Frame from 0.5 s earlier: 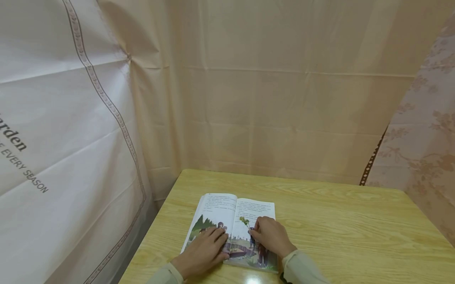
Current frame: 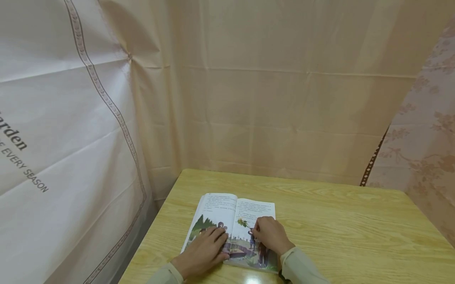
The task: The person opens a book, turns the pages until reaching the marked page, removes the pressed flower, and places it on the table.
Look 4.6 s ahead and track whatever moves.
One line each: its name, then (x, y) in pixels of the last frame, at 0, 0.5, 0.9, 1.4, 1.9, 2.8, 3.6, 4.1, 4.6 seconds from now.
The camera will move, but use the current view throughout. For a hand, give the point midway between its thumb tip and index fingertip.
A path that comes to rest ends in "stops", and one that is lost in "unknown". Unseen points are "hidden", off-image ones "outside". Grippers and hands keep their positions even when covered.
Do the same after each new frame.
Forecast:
pressed yellow flower sprig: (244, 224) (244, 225) (243, 225) (247, 225) (250, 224) (261, 220) (276, 219) (288, 220) (296, 223)
right hand: (255, 232) (257, 235) (257, 233) (260, 232) (264, 231) (274, 228) (290, 227) (300, 229) (309, 233)

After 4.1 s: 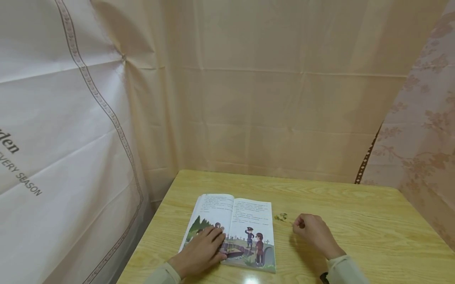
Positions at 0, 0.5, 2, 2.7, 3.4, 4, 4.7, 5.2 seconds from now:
pressed yellow flower sprig: (284, 219) (293, 222) (310, 231) stops
left hand: (227, 245) (227, 245) (228, 244) (228, 245) (227, 244) (227, 249) (224, 249) (216, 242)
right hand: (297, 228) (306, 231) (323, 241) (322, 244) (314, 243) (285, 260) (277, 271) (273, 268)

